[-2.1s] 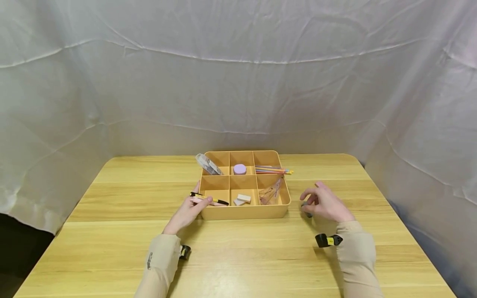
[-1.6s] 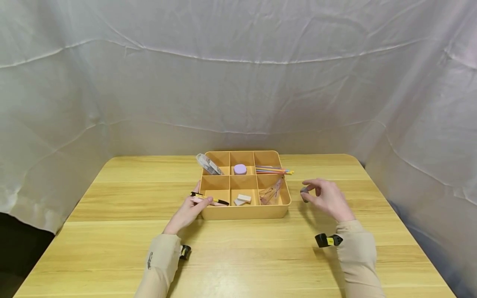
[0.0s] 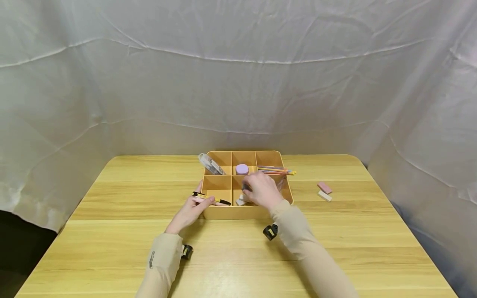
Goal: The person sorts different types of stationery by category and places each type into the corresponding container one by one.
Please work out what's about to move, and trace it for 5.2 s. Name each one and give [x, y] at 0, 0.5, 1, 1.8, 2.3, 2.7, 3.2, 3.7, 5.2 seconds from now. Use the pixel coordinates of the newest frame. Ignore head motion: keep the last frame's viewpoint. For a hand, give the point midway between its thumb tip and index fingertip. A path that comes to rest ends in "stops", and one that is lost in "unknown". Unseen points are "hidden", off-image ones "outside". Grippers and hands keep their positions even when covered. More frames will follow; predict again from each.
pink eraser: [325, 187] [325, 187] [325, 187] [325, 187] [325, 187] [324, 187] [324, 187] [323, 187] [319, 178]
right hand: [245, 190] [245, 193] [240, 188] [309, 179] [327, 177] [329, 180] [325, 182] [324, 184] [319, 175]

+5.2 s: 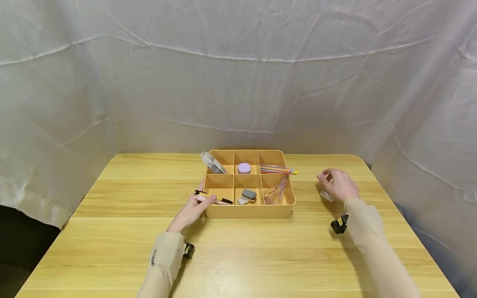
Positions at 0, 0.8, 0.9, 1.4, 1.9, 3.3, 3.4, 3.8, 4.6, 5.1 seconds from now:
pink eraser: [322, 178] [313, 172] [310, 171] [284, 174] [258, 181] [245, 189] [245, 189] hidden hidden hidden
right hand: [322, 175] [312, 171] [310, 171] [284, 176] [257, 183] [245, 197] [245, 197] [244, 195] [292, 183] [324, 189]

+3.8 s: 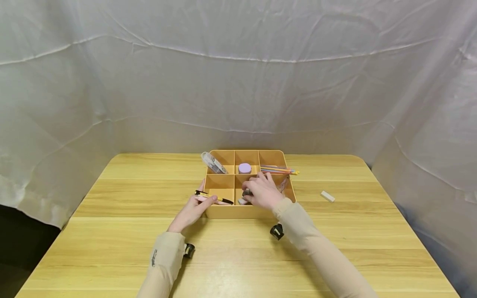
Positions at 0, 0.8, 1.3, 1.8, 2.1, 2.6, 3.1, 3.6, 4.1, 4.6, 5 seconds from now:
long white eraser: [328, 196] [328, 196] [328, 196] [326, 195] [325, 194] [326, 195] [326, 195] [324, 195] [319, 184] [287, 181] [257, 185]
right hand: [244, 195] [293, 184] [325, 189] [325, 195] [325, 195] [329, 197] [328, 197] [328, 196] [320, 185] [291, 185] [262, 189]

